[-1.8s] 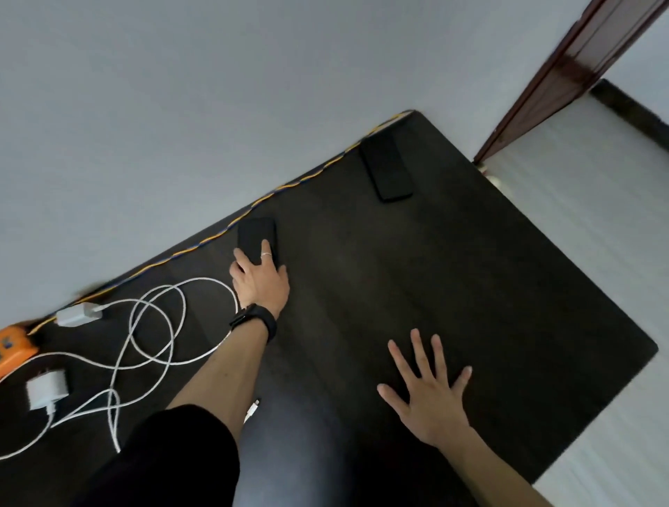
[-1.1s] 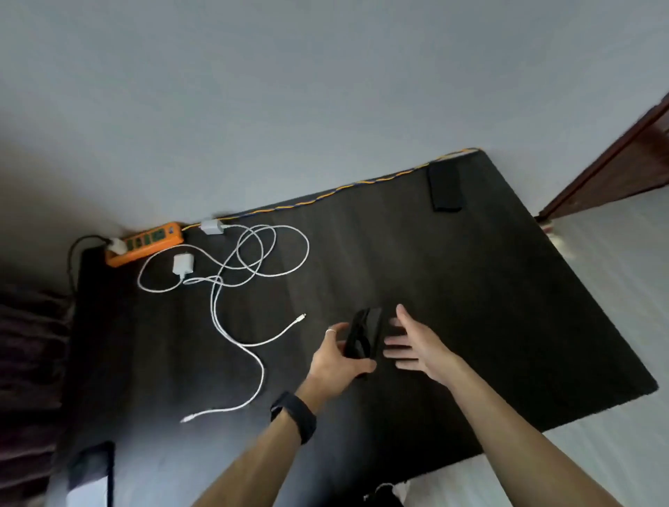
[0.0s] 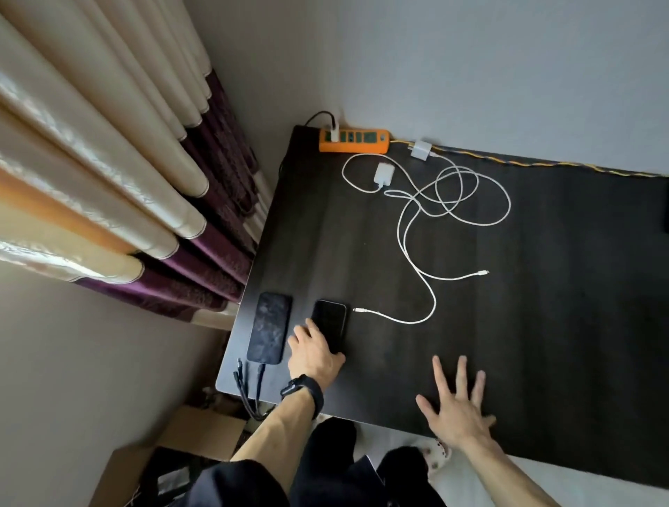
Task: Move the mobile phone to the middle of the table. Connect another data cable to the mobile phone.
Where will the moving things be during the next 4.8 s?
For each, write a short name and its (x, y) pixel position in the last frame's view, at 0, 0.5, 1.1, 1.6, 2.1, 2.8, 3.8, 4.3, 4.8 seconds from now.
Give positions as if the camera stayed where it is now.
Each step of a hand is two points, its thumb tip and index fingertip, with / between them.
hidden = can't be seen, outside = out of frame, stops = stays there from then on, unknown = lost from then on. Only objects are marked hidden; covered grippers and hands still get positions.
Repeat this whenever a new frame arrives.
black smartphone with silver edge: (328, 325) (330, 327) (322, 340) stops
large white charger adapter: (384, 174) (384, 174) (384, 174) (377, 190) (409, 159) (324, 184) (368, 284) (375, 259) (362, 152)
long white charging cable: (403, 214) (403, 214) (403, 214) (417, 214) (416, 190) (439, 261) (380, 346) (383, 329) (392, 230)
left hand: (341, 352)/(304, 318) (345, 348)/(306, 312) (373, 221)/(361, 195) (378, 192)/(375, 197) (383, 161)/(397, 164) (317, 203)/(325, 201) (344, 289)/(344, 290) (376, 263)/(371, 244) (369, 148)/(360, 135)
right hand: (417, 397)/(435, 359) (425, 384)/(437, 354) (423, 228)/(433, 224) (450, 272)/(449, 266) (406, 189)/(385, 211) (569, 229)/(561, 229) (374, 281)/(383, 289) (388, 256)/(394, 263) (395, 212)/(419, 242)

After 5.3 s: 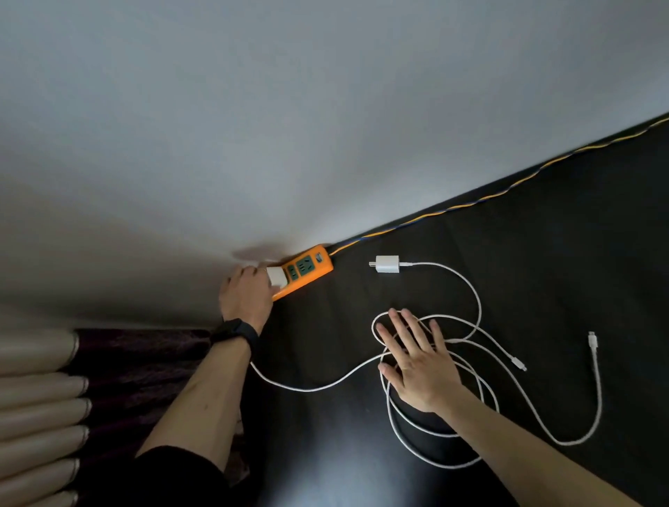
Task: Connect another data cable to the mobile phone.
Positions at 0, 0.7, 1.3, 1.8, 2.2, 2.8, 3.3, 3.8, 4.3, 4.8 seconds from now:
long white charging cable: (376, 359) (376, 359) (376, 359) (385, 376) (412, 418) outside outside outside outside (481, 490)
left hand: (278, 285)/(266, 271) (271, 279)/(272, 271) (272, 278)/(276, 273) (365, 404)/(365, 390) (334, 449)/(341, 439) outside outside outside outside outside
right hand: (382, 366)/(382, 328) (379, 361)/(382, 324) (381, 365)/(378, 325) (454, 476)/(448, 449) (452, 415)/(434, 389) outside outside outside outside outside

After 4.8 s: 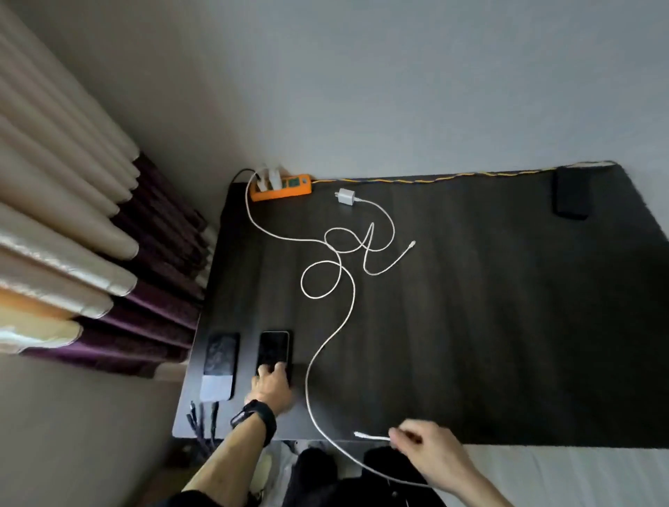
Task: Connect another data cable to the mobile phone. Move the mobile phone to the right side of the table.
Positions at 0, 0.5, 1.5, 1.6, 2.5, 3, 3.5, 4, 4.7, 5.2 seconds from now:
black smartphone with silver edge: (274, 353) (274, 355) (232, 451) (239, 447) (227, 428) (226, 442) (216, 445) (232, 439) (255, 361) (266, 365)
long white charging cable: (345, 272) (330, 280) (267, 336) (264, 338) (247, 365) (249, 364) (257, 355) (273, 332) (333, 281) (311, 317)
left hand: (292, 389)/(284, 373) (289, 372)/(265, 346) (190, 464)/(181, 477) (193, 459)/(194, 449) (190, 456)/(198, 453) (191, 466)/(201, 464) (175, 455)/(174, 443) (208, 443)/(190, 407) (271, 376)/(234, 352) (284, 370)/(248, 360)
right hand: (390, 431)/(397, 446) (356, 450)/(355, 460) (235, 487)/outside (234, 492)/outside outside outside outside outside (325, 316)/(353, 321) (363, 370)/(365, 361)

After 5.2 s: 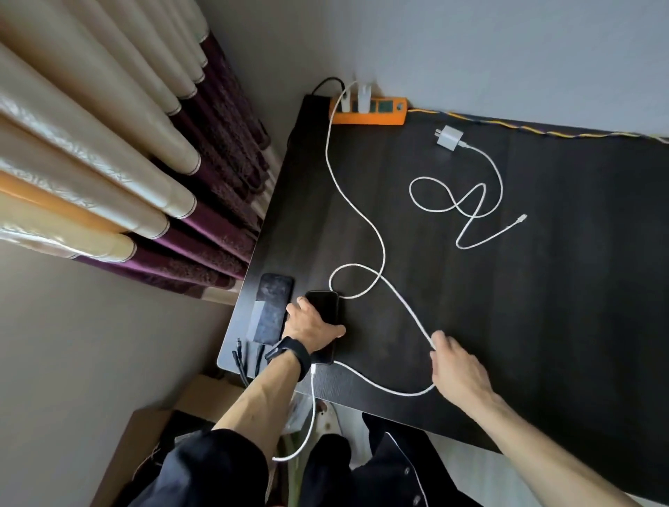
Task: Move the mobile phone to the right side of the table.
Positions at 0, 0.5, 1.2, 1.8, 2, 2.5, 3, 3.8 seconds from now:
long white charging cable: (383, 278) (412, 270) (397, 269) stops
left hand: (344, 330)/(305, 307) (337, 329)/(303, 296) (310, 383)/(290, 343) (494, 439)/(495, 379) (666, 502)/outside outside outside outside
right hand: (432, 355)/(437, 344) (446, 339)/(452, 315) (410, 404)/(432, 362) (582, 495)/(608, 453) outside outside outside outside

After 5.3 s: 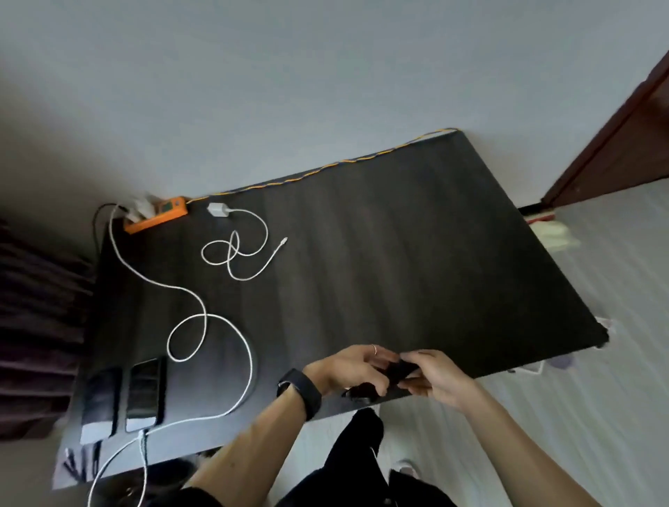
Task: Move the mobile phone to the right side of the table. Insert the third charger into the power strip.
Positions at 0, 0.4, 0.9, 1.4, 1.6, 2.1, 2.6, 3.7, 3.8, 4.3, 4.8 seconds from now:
large black smartphone: (389, 376) (298, 414) (246, 384) (185, 369) (169, 368) (170, 339) stops
small white charger adapter: (217, 210) (217, 210) (217, 210) (217, 210) (217, 210) (217, 210) (214, 213) (183, 244) (182, 243) (187, 230) (148, 206)
long white charging cable: (207, 315) (207, 315) (207, 315) (218, 339) (219, 329) stops
short white charging cable: (230, 249) (230, 249) (230, 249) (230, 249) (230, 249) (230, 249) (230, 249) (213, 261) (214, 259) (214, 257) (181, 258)
left hand: (385, 393)/(399, 364) (263, 432)/(267, 421) (220, 397)/(234, 373) (166, 407)/(188, 373) (177, 397)/(193, 370) (188, 335)/(204, 329) (208, 221)/(214, 200) (172, 236)/(174, 227) (173, 241)/(170, 228) (184, 224)/(180, 213) (144, 205)/(146, 193)
right hand: (403, 355)/(399, 362) (333, 403)/(331, 382) (290, 361)/(301, 357) (235, 362)/(240, 336) (222, 360)/(228, 339) (246, 302)/(256, 295) (266, 218)/(271, 209) (178, 229)/(179, 231) (175, 226)/(178, 231) (177, 212)/(179, 217) (224, 226)/(234, 209)

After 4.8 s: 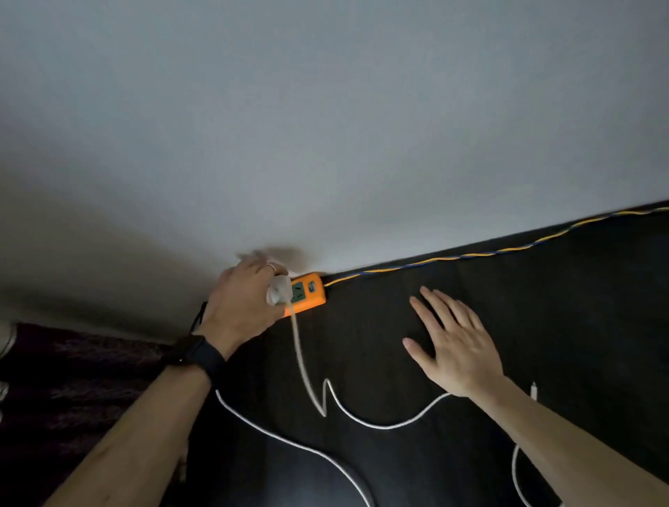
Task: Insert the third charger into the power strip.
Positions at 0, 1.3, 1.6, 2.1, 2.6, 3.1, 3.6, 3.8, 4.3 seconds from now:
short white charging cable: (350, 416) (338, 395) (335, 394) (331, 391) (408, 449) (449, 502) outside outside hidden
left hand: (282, 303)/(282, 278) (292, 302)/(289, 272) (290, 304)/(286, 278) (275, 297)/(285, 266) (320, 461)/(314, 403) outside outside outside outside
right hand: (409, 338)/(418, 299) (413, 337)/(421, 300) (412, 339)/(421, 300) (412, 342)/(419, 305) (473, 371)/(485, 344) outside outside outside outside

